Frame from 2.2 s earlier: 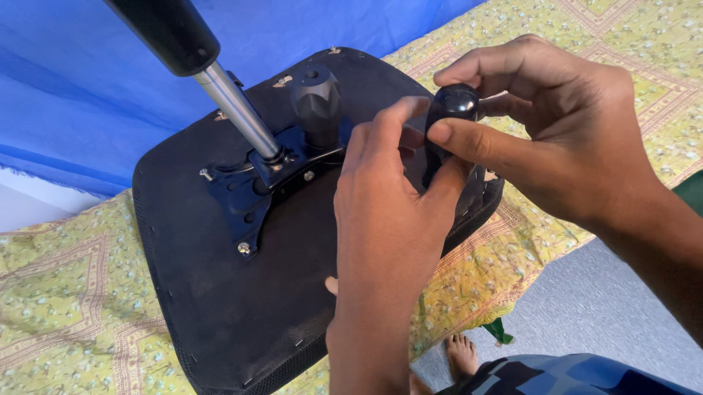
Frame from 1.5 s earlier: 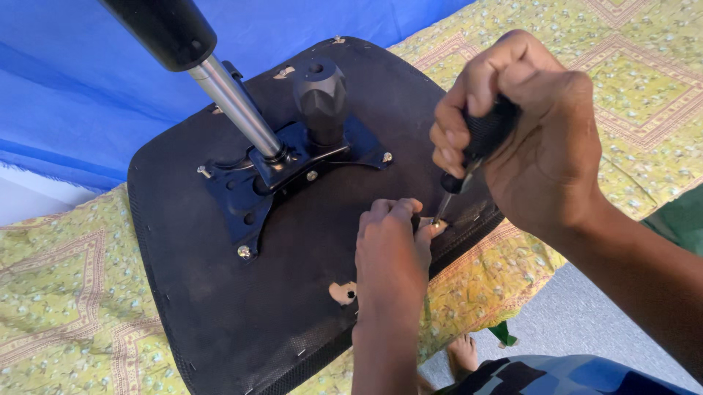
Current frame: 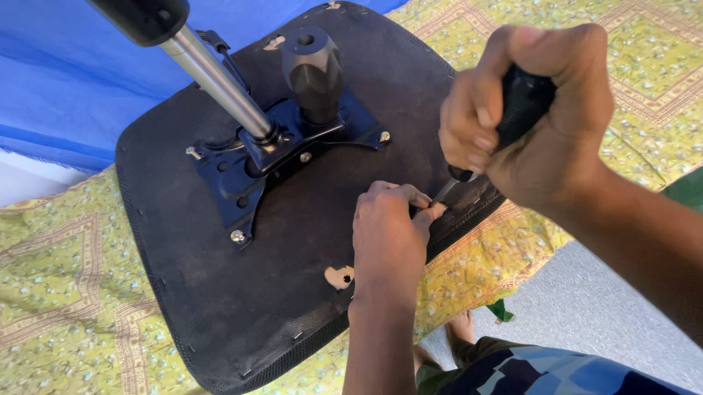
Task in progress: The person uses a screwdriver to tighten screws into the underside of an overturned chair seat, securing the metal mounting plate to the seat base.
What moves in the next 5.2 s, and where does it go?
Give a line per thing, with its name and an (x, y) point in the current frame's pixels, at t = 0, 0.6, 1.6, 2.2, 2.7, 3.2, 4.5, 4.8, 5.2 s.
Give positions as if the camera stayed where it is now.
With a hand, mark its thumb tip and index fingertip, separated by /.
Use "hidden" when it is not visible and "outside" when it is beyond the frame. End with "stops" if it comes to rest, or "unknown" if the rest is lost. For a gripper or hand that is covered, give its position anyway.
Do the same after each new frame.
black-handled screwdriver: (492, 134) (454, 136) (455, 121) (462, 114) (486, 110) (453, 112) (468, 139) (468, 152) (481, 149)
right hand: (538, 32)/(502, 126) (468, 19)/(441, 86) (513, 24)/(455, 77) (506, 11)/(470, 52) outside/(499, 89) outside/(454, 53) (501, 53)/(469, 90) (489, 133)/(446, 140) (486, 64)/(487, 142)

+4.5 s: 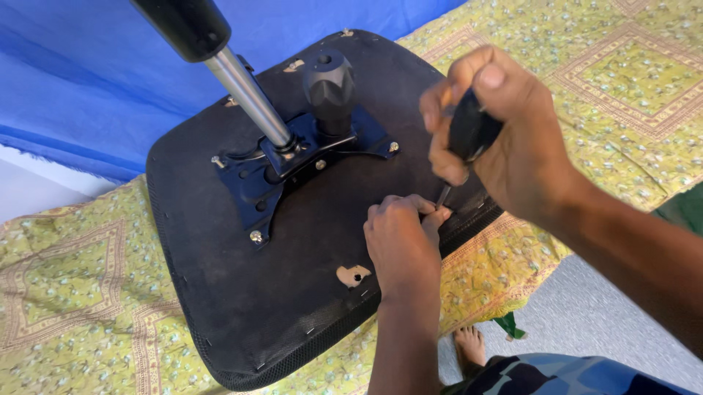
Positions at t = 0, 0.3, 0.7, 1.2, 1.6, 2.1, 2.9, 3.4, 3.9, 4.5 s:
black-handled screwdriver: (466, 143) (463, 151) (477, 151) (470, 142) (469, 156) (443, 141) (453, 131) (450, 138) (461, 144) (465, 129)
left hand: (445, 210)/(434, 212) (445, 214)/(434, 214) (445, 211)/(432, 212) (445, 213)/(431, 214) (445, 212)/(431, 210) (441, 213)/(430, 215) (447, 211)/(431, 205) (450, 211)/(434, 213) (451, 213)/(435, 215) (459, 215)/(439, 219)
right hand: (491, 70)/(466, 101) (480, 132)/(446, 142) (478, 78)/(482, 145) (506, 64)/(464, 108) (473, 111)/(454, 150) (473, 71)/(437, 109) (482, 45)/(447, 120) (474, 78)/(450, 96) (484, 82)/(464, 100) (488, 44)/(464, 87)

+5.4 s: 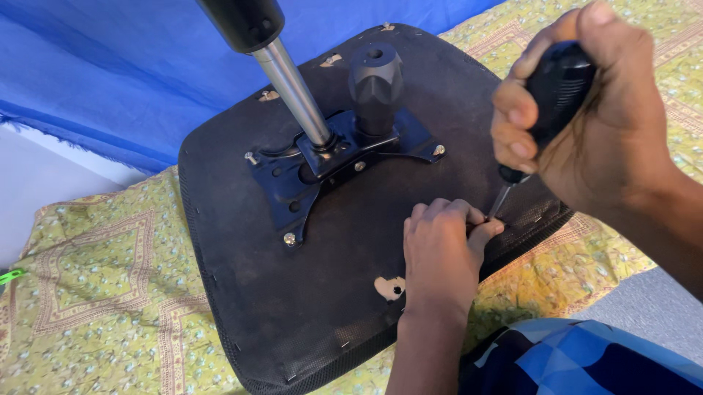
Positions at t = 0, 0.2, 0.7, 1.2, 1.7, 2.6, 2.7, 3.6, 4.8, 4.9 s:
black-handled screwdriver: (537, 126) (554, 128) (553, 133) (562, 133) (557, 146) (538, 160) (539, 154) (538, 155) (545, 148) (532, 145)
small metal screw: hidden (487, 227) (487, 229) (496, 224) (502, 231) (487, 237) (487, 236) (490, 245) stops
left hand: (502, 224)/(481, 228) (532, 263)/(473, 222) (490, 281)/(463, 192) (474, 234)/(459, 212) (470, 263)/(462, 234) (493, 241)/(486, 228) (492, 241)/(485, 226) (480, 239)/(485, 229) (486, 241)/(485, 225) (489, 243)/(483, 229)
right hand: (600, 11)/(529, 71) (617, 8)/(559, 97) (612, 16)/(553, 111) (616, 20)/(561, 108) (612, 38)/(533, 100) (584, 80)/(542, 109) (593, 67)/(539, 122) (577, 76)/(542, 91) (619, 32)/(546, 85) (597, 33)/(537, 77)

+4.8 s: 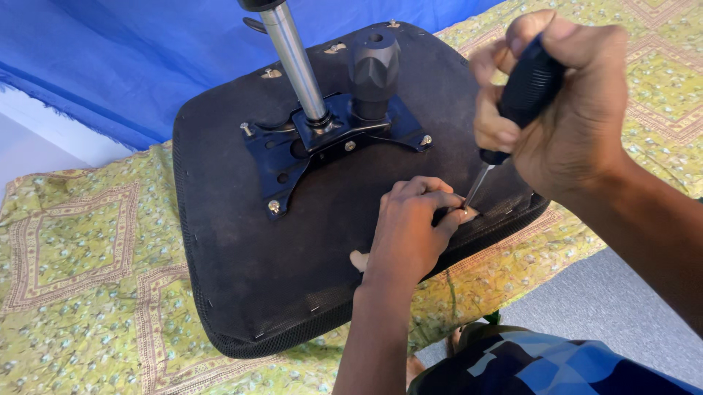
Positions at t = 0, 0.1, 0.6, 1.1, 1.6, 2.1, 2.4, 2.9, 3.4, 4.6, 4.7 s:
black-handled screwdriver: (514, 114) (504, 113) (524, 108) (535, 109) (497, 111) (508, 115) (531, 115) (517, 110) (512, 149) (492, 113) (495, 112)
right hand: (575, 15)/(518, 59) (559, 16)/(511, 53) (588, 14)/(521, 84) (603, 6)/(550, 98) (555, 37)/(501, 88) (573, 15)/(530, 98) (614, 11)/(561, 96) (587, 16)/(553, 71) (545, 38)/(547, 137) (534, 32)/(505, 36) (549, 28)/(512, 61)

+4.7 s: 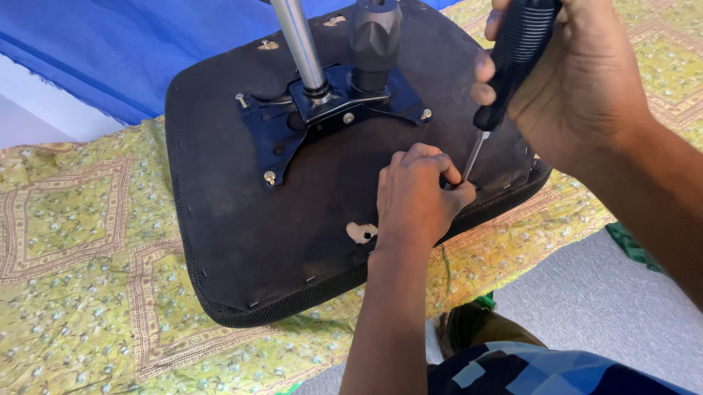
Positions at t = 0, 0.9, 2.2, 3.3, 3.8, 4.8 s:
black-handled screwdriver: (503, 81) (505, 80) (506, 88) (520, 96) (491, 92) (492, 92)
left hand: (468, 193)/(457, 191) (469, 189)/(454, 192) (510, 118)/(483, 96) (516, 143)/(483, 117) (507, 141)/(474, 153) (507, 139)/(483, 126)
right hand: outside/(522, 28) outside/(508, 44) (513, 35)/(513, 6) outside/(557, 57) outside/(492, 26) (500, 12)/(493, 25)

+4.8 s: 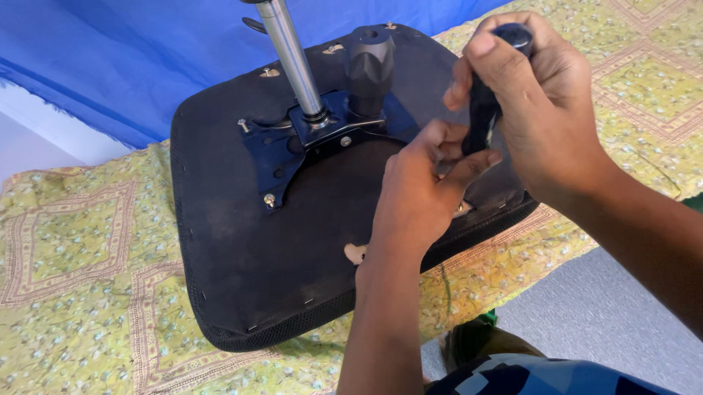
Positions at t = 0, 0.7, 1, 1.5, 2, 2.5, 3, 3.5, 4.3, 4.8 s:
black-handled screwdriver: (483, 114) (494, 112) (502, 107) (505, 107) (498, 108) (501, 104) (496, 106) (503, 112) stops
left hand: (499, 157)/(477, 145) (514, 145)/(486, 131) (508, 137)/(495, 121) (510, 146)/(494, 124) (511, 152)/(490, 134) (514, 141)/(490, 131) (515, 137)/(486, 124) (503, 146)/(490, 130) (508, 137)/(495, 118) (524, 133)/(486, 126)
right hand: (487, 43)/(481, 54) (490, 62)/(489, 41) (520, 58)/(508, 26) (503, 83)/(509, 22) (512, 76)/(492, 31) (499, 83)/(499, 41) (504, 84)/(500, 42) (523, 84)/(509, 38) (534, 78)/(517, 45) (541, 64)/(514, 46)

